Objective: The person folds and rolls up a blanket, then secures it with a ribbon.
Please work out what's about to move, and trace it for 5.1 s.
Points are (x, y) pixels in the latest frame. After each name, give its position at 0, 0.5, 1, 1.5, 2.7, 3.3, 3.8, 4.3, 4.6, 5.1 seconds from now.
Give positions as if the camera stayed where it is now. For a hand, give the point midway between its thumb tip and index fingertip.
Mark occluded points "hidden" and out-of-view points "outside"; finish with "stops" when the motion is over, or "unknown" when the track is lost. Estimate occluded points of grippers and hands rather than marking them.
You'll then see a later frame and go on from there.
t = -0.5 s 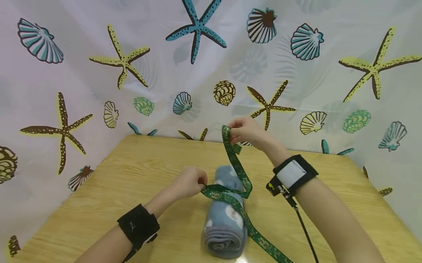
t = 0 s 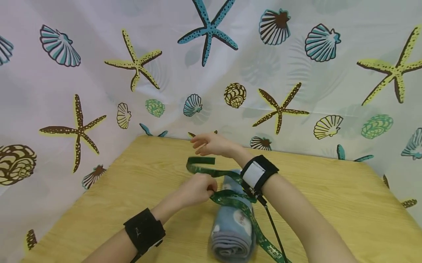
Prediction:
green patterned ribbon: (234, 196) (236, 198) (239, 193) (237, 194) (238, 194) (239, 192) (238, 193) (240, 196) (241, 197) (242, 201)
left hand: (216, 189) (220, 185) (224, 168) (222, 169) (210, 186) (187, 194) (182, 207) (241, 253) outside outside
right hand: (200, 145) (231, 151) (261, 176) (230, 175) (230, 178) (234, 174) (230, 172) stops

